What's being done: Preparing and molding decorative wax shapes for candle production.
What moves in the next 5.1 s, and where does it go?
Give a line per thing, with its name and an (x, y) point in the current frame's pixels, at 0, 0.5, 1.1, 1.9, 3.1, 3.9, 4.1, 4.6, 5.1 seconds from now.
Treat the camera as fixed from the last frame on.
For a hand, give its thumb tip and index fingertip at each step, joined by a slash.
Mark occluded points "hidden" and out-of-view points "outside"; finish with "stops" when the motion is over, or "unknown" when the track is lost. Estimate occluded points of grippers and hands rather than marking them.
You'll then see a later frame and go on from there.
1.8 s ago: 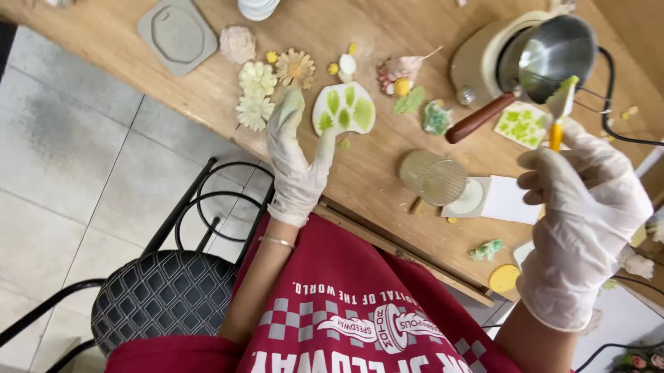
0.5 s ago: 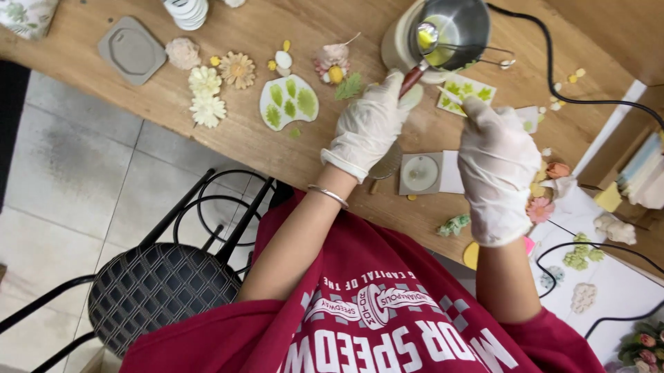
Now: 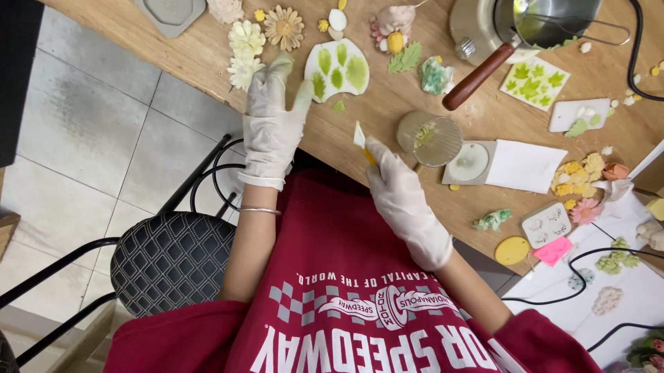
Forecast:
yellow-handled palette knife: (365, 149) (348, 115) (359, 124) (376, 120) (352, 119) (567, 80) (608, 68) (607, 64) (601, 73)
small green wax scrap: (338, 106) (338, 106) (338, 106) (338, 106) (338, 116) outside outside hidden hidden
left hand: (308, 87)/(287, 63) (352, 118)/(323, 60) (360, 125)/(321, 58) (354, 126)/(323, 67) (346, 123)/(320, 61) (563, 59)/outside (561, 47)/outside (522, 79)/(489, 12) (519, 76)/(497, 59)
right hand: (374, 170)/(374, 139) (353, 128)/(372, 79) (360, 135)/(370, 84) (381, 138)/(384, 119) (377, 135)/(360, 114) (563, 100)/(568, 64) (606, 95)/(626, 57) (598, 99)/(621, 65) (607, 94)/(617, 68)

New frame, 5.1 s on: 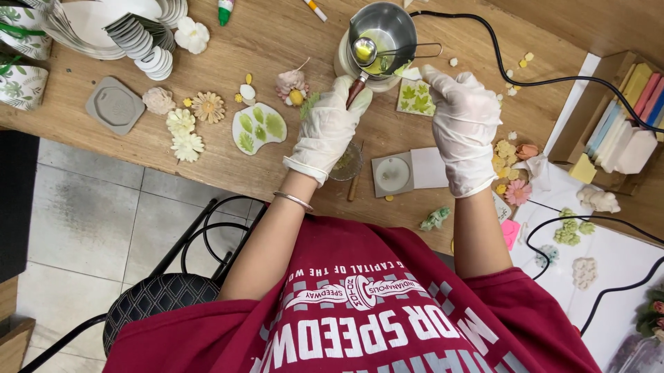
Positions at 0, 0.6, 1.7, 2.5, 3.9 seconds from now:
yellow-handled palette knife: (418, 76) (423, 61) hidden (418, 106) (423, 94)
left hand: (370, 94)/(353, 88) (365, 91)/(354, 84) (358, 98)/(352, 77) (361, 98)/(355, 80) (370, 81)/(359, 64)
right hand: (431, 88)/(425, 70) (435, 76)/(429, 57) (430, 105)/(424, 81) (425, 113)/(420, 105) (427, 94)/(422, 98)

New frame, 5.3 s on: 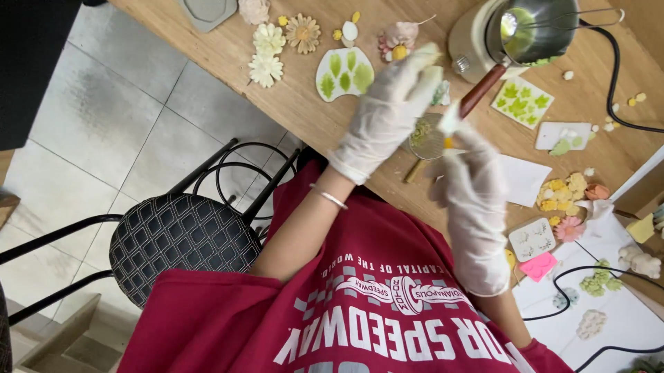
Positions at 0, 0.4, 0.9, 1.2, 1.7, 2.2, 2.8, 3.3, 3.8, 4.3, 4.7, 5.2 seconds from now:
yellow-handled palette knife: (448, 135) (367, 133) (348, 122) (344, 129) (365, 131) (557, 83) (484, 137) (378, 116) (375, 107) (369, 163) hidden hidden
white rounded silicone leaf mold: (344, 74) (344, 74) (344, 74) (344, 74) (344, 74) (344, 74) (344, 74) (344, 74) (345, 69) (344, 74) (339, 75) (336, 85)
large green wax leaf: (362, 77) (362, 77) (362, 77) (362, 77) (362, 77) (362, 77) (362, 77) (362, 77) (357, 73) (355, 77) (351, 76) (348, 90)
left hand: (437, 79)/(435, 57) (301, 117)/(290, 93) (317, 119)/(312, 90) (319, 122)/(314, 89) (346, 113)/(338, 93) (559, 41)/(567, 14) (418, 99)/(393, 22) (337, 120)/(306, 53) (342, 105)/(331, 39) (342, 100)/(333, 42) (338, 106)/(321, 46) (337, 116)/(323, 47)
right hand: (449, 155)/(453, 128) (366, 146)/(368, 126) (359, 134)/(351, 122) (353, 137)/(343, 126) (373, 143)/(364, 128) (561, 105)/(564, 83) (503, 173)/(498, 142) (381, 151)/(379, 126) (357, 135)/(375, 104) (365, 99)/(372, 65) (368, 74)/(371, 66) (360, 72)/(355, 76)

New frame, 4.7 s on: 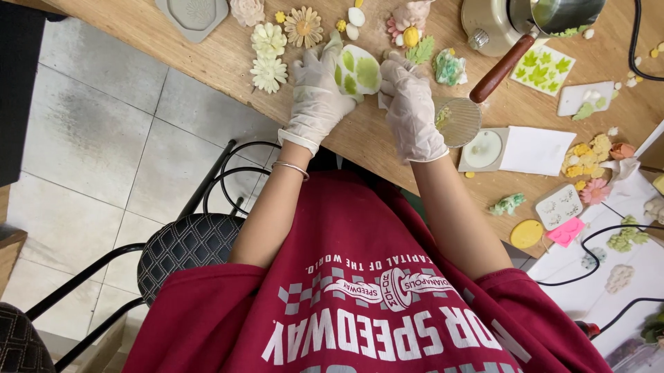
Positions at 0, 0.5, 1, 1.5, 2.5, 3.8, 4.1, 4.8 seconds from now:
white rounded silicone leaf mold: (356, 72) (354, 83) (367, 122) (380, 174) (378, 174) (387, 172) (388, 173) (393, 174)
large green wax leaf: (368, 72) (366, 86) (397, 105) (409, 151) (401, 154) (407, 152) (409, 152) (416, 153)
left hand: (357, 103)/(335, 43) (357, 114)/(337, 46) (330, 83)/(348, 76) (360, 135)/(377, 117) (377, 122)/(389, 118) (389, 120)/(397, 119) (390, 122)/(398, 118) (393, 125)/(396, 114)
right hand: (386, 68)/(387, 58) (377, 66)/(372, 71) (417, 75)/(403, 76) (418, 116)/(409, 122) (430, 123)/(418, 128) (436, 132)/(432, 135) (439, 132)/(435, 137) (450, 132)/(434, 135)

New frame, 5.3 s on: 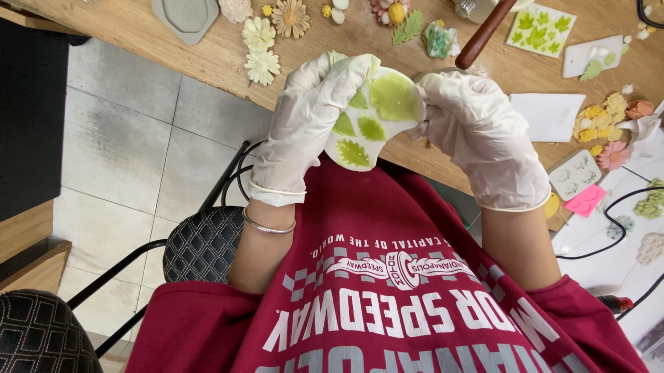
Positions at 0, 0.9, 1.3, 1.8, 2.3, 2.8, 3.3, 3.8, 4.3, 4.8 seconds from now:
white rounded silicone leaf mold: (372, 116) (374, 114) (379, 120) (383, 122) (382, 120) (383, 119) (383, 109) (372, 117) (308, 128) (265, 125)
large green wax leaf: (393, 96) (396, 95) (404, 97) (410, 97) (409, 95) (409, 97) (403, 87) (424, 85) (367, 71) (351, 46)
left hand: (362, 70)/(373, 68) (361, 67)/(372, 67) (368, 74)/(379, 74) (381, 93)/(397, 77) (388, 107)/(397, 71) (392, 112)/(398, 71) (381, 95)/(384, 70) (384, 101)/(379, 79) (298, 106)/(297, 95) (240, 110)/(256, 93)
right hand: (433, 84)/(418, 98) (432, 86)/(418, 96) (455, 92)/(430, 93) (443, 91)/(426, 89) (445, 86)/(423, 87) (459, 93)/(443, 88) (470, 80)/(465, 63) (449, 81)/(439, 78) (393, 67)/(384, 68) (359, 42)/(359, 45)

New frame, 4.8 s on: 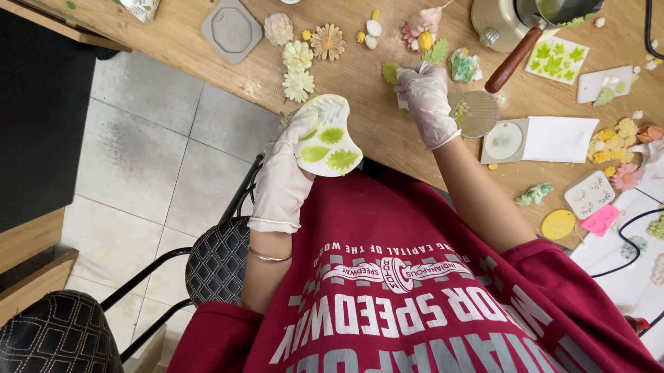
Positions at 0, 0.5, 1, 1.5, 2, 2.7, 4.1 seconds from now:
white rounded silicone leaf mold: (325, 136) (352, 110) (430, 128) (412, 126) (410, 132) (419, 156) (414, 185)
large green wax leaf: (391, 73) hidden hidden hidden hidden (426, 101) (426, 101)
left hand: (307, 121)/(319, 107) (324, 91)/(345, 72) (398, 100)/(424, 85) (414, 120)/(390, 64) (417, 129)/(388, 70) (374, 122)/(397, 106) (406, 157)/(408, 158)
right hand: (398, 70)/(397, 73) (419, 81)/(391, 92) (477, 132)/(464, 128) (475, 112)/(460, 114) (472, 125)/(455, 123) (500, 146)/(489, 138) (487, 163)/(475, 157)

